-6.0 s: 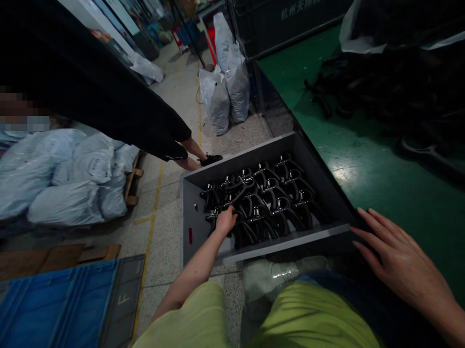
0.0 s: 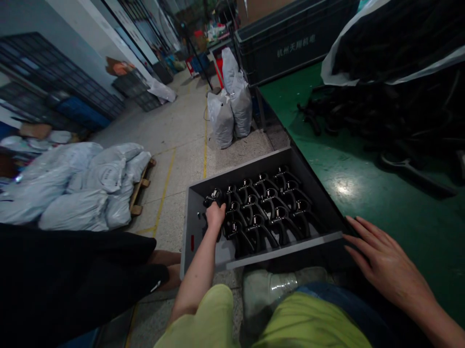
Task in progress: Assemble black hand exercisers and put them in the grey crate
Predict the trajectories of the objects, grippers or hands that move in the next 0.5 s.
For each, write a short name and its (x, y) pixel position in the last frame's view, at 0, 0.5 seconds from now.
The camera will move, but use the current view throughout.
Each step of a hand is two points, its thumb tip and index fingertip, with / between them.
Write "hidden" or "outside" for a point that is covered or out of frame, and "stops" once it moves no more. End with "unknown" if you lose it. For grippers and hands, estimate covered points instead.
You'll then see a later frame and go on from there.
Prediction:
black hand exerciser: (214, 200) (209, 220)
left hand: (225, 205)/(220, 208) (223, 220)/(218, 220)

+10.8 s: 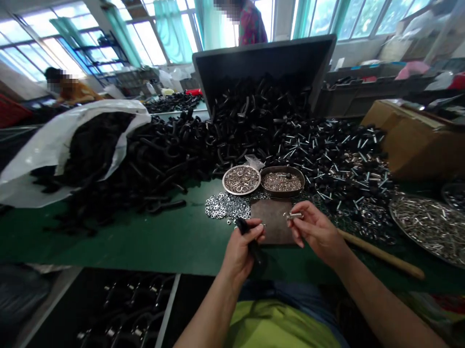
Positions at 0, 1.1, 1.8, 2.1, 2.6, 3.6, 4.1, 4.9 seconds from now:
black plastic exerciser handle: (249, 240) (268, 249) (278, 243) (262, 251) (273, 242) (273, 238) (262, 237) (264, 236)
metal coil spring: (294, 216) (281, 223) (282, 224) (271, 227) (280, 218) (272, 217) (268, 216) (259, 213)
left hand: (263, 227)/(256, 222) (281, 237)/(276, 234) (299, 255)/(288, 249) (274, 238)/(270, 248) (268, 219)/(282, 239) (281, 231)/(283, 244) (256, 215)/(272, 233) (263, 221)/(265, 223)
right hand: (295, 219)/(293, 214) (277, 226)/(274, 220) (277, 228)/(275, 227) (314, 208)/(312, 209) (284, 221)/(284, 226) (276, 232)/(274, 235) (315, 173)/(311, 170) (272, 229)/(272, 230)

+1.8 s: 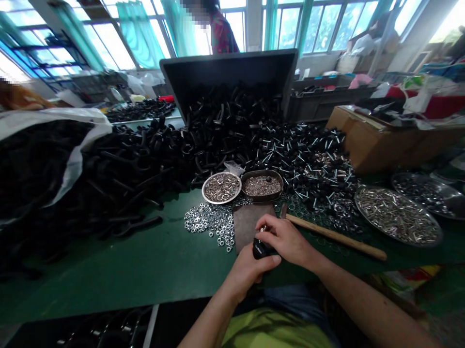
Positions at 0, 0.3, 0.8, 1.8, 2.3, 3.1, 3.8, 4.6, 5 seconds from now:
black plastic exerciser handle: (260, 250) (245, 261) (255, 250) (256, 246) (244, 246) (246, 245) (244, 241) (250, 235) (257, 237)
metal coil spring: (263, 230) (252, 235) (260, 224) (253, 224) (249, 224) (239, 222) (237, 222) (252, 222) (262, 225)
left hand: (280, 260)/(271, 255) (255, 246)/(253, 257) (249, 227)/(264, 245) (262, 237)/(266, 249) (237, 224)/(255, 240) (244, 229)/(246, 231) (240, 230)/(244, 230) (261, 243)/(248, 230) (266, 252)/(255, 227)
right hand: (258, 235)/(256, 234) (293, 209)/(292, 210) (264, 227)/(264, 232) (257, 239)/(256, 242) (291, 174)/(288, 172) (252, 238)/(252, 238) (255, 232)/(247, 231) (240, 198)/(240, 201) (220, 188)/(221, 189)

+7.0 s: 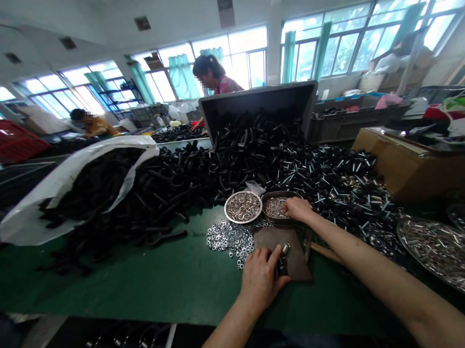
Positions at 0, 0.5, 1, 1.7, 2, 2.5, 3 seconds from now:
black plastic exerciser handle: (280, 264) (280, 259) (272, 264) (271, 256) (274, 263) stops
metal coil spring: (286, 249) (284, 245) (273, 237) (277, 242) (282, 249) (282, 250) hidden
adjusting screw with black knob: (283, 267) (282, 260) (273, 245) (275, 258) (277, 263) (276, 261) hidden
wooden-handled hammer: (327, 253) (327, 253) (327, 253) (327, 253) (369, 276) (320, 231) (315, 268)
left hand: (286, 281)/(281, 247) (291, 272)/(278, 243) (258, 239)/(273, 246) (285, 267)/(277, 243) (282, 280)/(274, 249) (283, 278)/(271, 253) (283, 278)/(271, 254)
right hand: (284, 210)/(285, 205) (290, 203)/(287, 204) (285, 246)/(284, 243) (279, 253)/(276, 252) (306, 253)/(302, 245) (325, 248)/(314, 234) (306, 265)/(296, 252)

